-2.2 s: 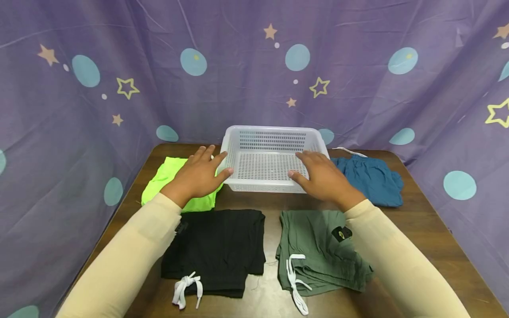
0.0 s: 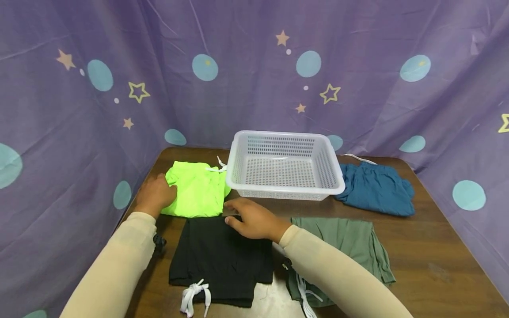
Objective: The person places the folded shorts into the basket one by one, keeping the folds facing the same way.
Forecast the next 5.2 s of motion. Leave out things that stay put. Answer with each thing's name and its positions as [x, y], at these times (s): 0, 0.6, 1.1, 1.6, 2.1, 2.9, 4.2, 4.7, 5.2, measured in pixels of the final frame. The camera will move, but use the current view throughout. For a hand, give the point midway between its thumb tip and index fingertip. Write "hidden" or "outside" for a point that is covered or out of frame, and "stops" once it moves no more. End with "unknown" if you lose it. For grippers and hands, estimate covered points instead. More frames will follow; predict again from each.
neon green shorts: [195, 189] [195, 189] [195, 189] [195, 192] [196, 197] [193, 201] [183, 197] [184, 194] [184, 190]
left hand: [163, 181] [161, 185] [162, 189] [166, 189] [169, 196] [166, 197] [147, 186] [148, 180] [151, 173]
right hand: [219, 211] [218, 196] [216, 198] [217, 205] [214, 198] [212, 200] [200, 188] [202, 181] [205, 174]

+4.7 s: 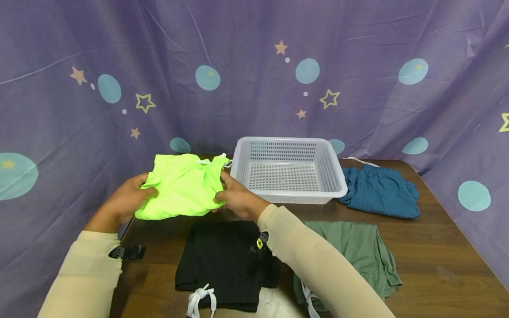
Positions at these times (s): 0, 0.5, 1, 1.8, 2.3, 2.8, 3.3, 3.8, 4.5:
neon green shorts: [183, 186] [184, 180] [189, 174] [202, 167] [213, 164] [228, 164] [243, 163] [259, 164] [275, 164]
left hand: [155, 185] [157, 179] [160, 173] [172, 167] [183, 163] [198, 161] [214, 162] [229, 161] [247, 161]
right hand: [205, 185] [208, 179] [212, 174] [224, 169] [234, 167] [249, 166] [263, 166] [278, 167] [295, 166]

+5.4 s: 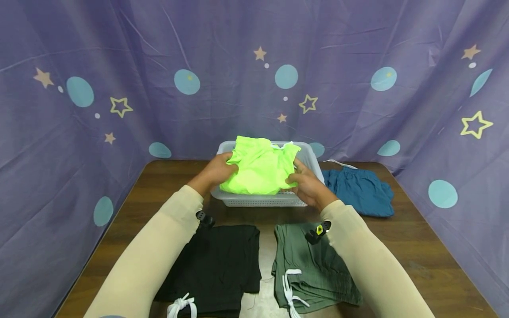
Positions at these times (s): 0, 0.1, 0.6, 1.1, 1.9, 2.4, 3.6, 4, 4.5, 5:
neon green shorts: [261, 167] [261, 166] [260, 164] [261, 165] [262, 173] [260, 176] stops
left hand: [234, 164] [233, 162] [233, 159] [233, 160] [238, 168] [239, 171] [250, 166] [269, 167] [294, 178] [304, 186]
right hand: [280, 166] [280, 165] [278, 164] [279, 164] [281, 175] [280, 176] [278, 165] [293, 159] [323, 161] [353, 165]

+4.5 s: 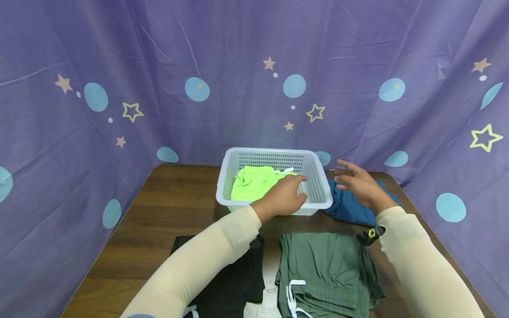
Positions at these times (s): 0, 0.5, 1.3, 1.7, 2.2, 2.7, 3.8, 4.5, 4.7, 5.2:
teal blue shorts: [358, 205] [358, 205] [358, 205] [367, 201] [366, 203] [368, 204] [360, 208] [363, 207] stops
left hand: [301, 186] [310, 193] [332, 213] [336, 226] [334, 228] [332, 222] [335, 227] [333, 227] [334, 226] [337, 222]
right hand: [330, 169] [359, 174] [388, 199] [388, 215] [390, 219] unknown

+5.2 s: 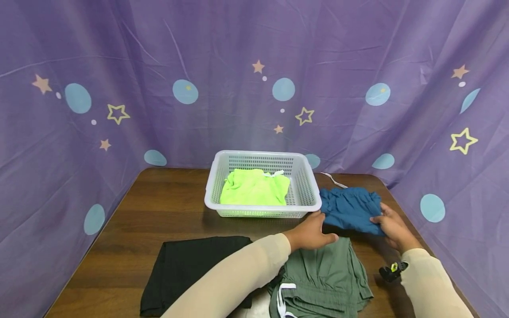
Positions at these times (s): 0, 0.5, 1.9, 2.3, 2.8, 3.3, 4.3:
teal blue shorts: [351, 210] [358, 210] [367, 184] [362, 179] [351, 174] [337, 169] [306, 161]
left hand: [326, 224] [335, 229] [339, 204] [332, 199] [320, 194] [303, 188] [272, 179]
right hand: [365, 209] [371, 209] [383, 185] [378, 180] [367, 175] [352, 169] [320, 162]

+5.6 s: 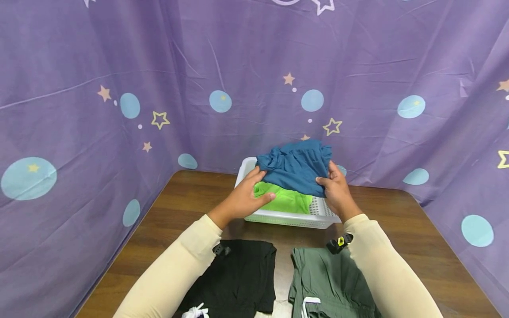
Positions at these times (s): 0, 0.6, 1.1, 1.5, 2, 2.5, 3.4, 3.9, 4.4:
teal blue shorts: [297, 166] [292, 172] [287, 181] [283, 191] stops
left hand: [264, 182] [260, 187] [258, 195] [259, 199] [260, 201] [255, 199] [199, 222] [190, 241] [188, 258]
right hand: [311, 168] [306, 173] [301, 179] [300, 189] [310, 190] [317, 182] [290, 220] [278, 249] [267, 270]

